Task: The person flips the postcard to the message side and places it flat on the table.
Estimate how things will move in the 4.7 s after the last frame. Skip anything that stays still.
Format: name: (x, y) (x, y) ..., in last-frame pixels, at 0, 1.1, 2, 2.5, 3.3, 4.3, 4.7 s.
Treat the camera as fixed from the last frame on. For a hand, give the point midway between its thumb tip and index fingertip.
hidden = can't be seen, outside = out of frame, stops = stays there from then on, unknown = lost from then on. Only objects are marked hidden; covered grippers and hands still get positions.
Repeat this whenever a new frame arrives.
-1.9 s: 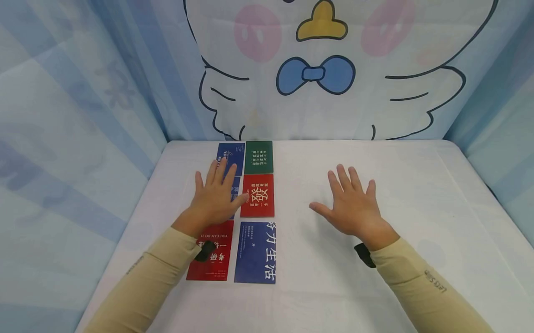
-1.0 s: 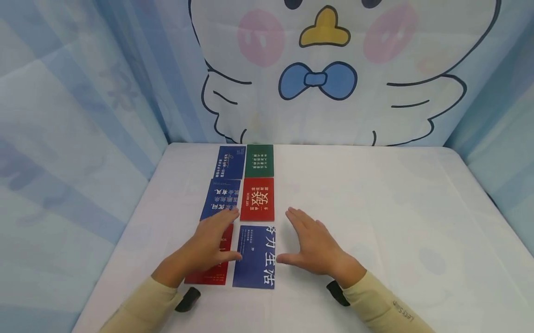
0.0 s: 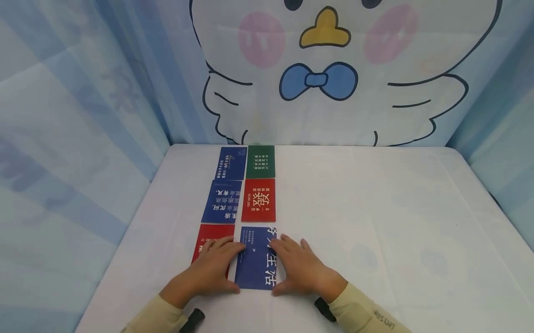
blue postcard with large white characters: (256, 257) (258, 254) (260, 247) (260, 240) (257, 238) (256, 250) (256, 252)
left hand: (245, 267) (243, 256) (243, 253) (242, 245) (242, 234) (243, 244) (244, 247)
right hand: (272, 266) (273, 263) (280, 247) (280, 236) (276, 234) (274, 242) (273, 245)

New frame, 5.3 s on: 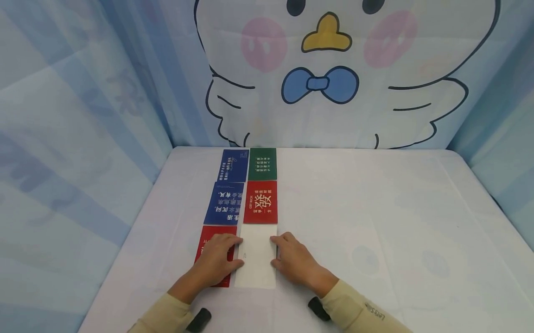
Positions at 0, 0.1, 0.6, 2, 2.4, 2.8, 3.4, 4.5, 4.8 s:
left hand: (245, 252) (245, 252) (245, 251) (250, 210) (254, 204) (254, 209) (254, 209) (249, 208) (249, 205)
right hand: (272, 248) (272, 249) (272, 249) (277, 212) (273, 207) (270, 207) (270, 208) (276, 204) (276, 203)

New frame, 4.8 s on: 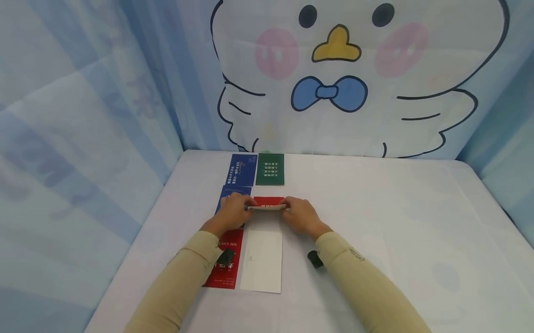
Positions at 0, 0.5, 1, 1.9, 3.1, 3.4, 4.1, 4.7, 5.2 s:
red postcard with one large character: (268, 203) (269, 196) (271, 193) (268, 200) (267, 205) stops
left hand: (256, 208) (257, 197) (257, 190) (257, 195) (259, 202) stops
right hand: (282, 207) (286, 195) (288, 190) (285, 197) (284, 205) stops

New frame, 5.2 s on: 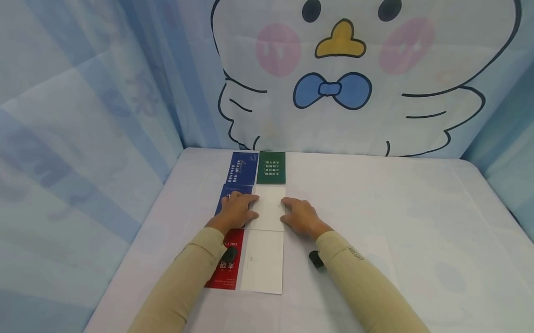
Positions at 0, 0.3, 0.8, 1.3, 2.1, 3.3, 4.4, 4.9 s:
left hand: (260, 206) (260, 206) (260, 206) (259, 200) (266, 174) (268, 177) (265, 175) (263, 169)
right hand: (284, 207) (283, 208) (283, 208) (285, 202) (291, 172) (283, 177) (285, 175) (287, 165)

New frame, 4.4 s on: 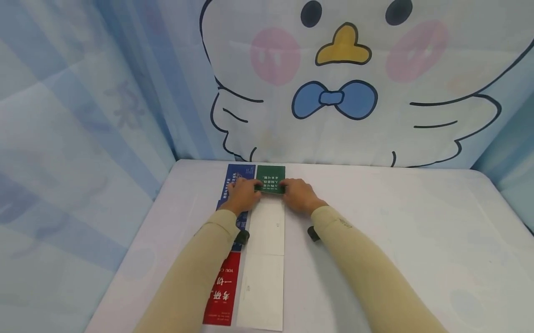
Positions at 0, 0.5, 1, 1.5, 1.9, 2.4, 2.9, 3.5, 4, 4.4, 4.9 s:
green postcard: (270, 179) (271, 179) (269, 174) (270, 169) (271, 167) (270, 172) (270, 177) (270, 180) stops
left hand: (263, 188) (260, 182) (256, 168) (257, 164) (260, 166) (261, 174) (261, 180) (262, 184) unknown
right hand: (284, 188) (286, 178) (287, 166) (286, 164) (286, 165) (284, 172) (284, 178) (282, 184) (282, 186) stops

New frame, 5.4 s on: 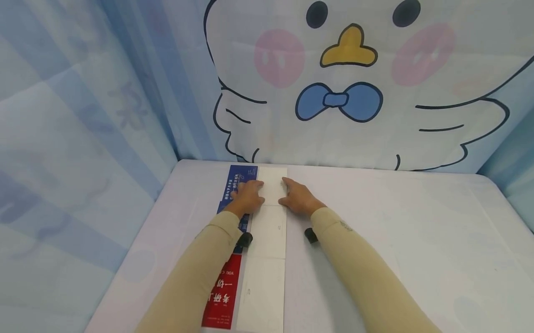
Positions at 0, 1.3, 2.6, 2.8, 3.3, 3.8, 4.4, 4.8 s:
red "YOU CAN DO IT" postcard: (221, 290) (221, 290) (221, 290) (215, 287) (213, 285) (213, 277) stops
left hand: (265, 190) (231, 234) (210, 302) (209, 304) (209, 303) (202, 291) (198, 288) (196, 280)
right hand: (283, 189) (284, 224) (230, 306) (229, 306) (227, 299) (230, 289) (232, 286) (231, 284)

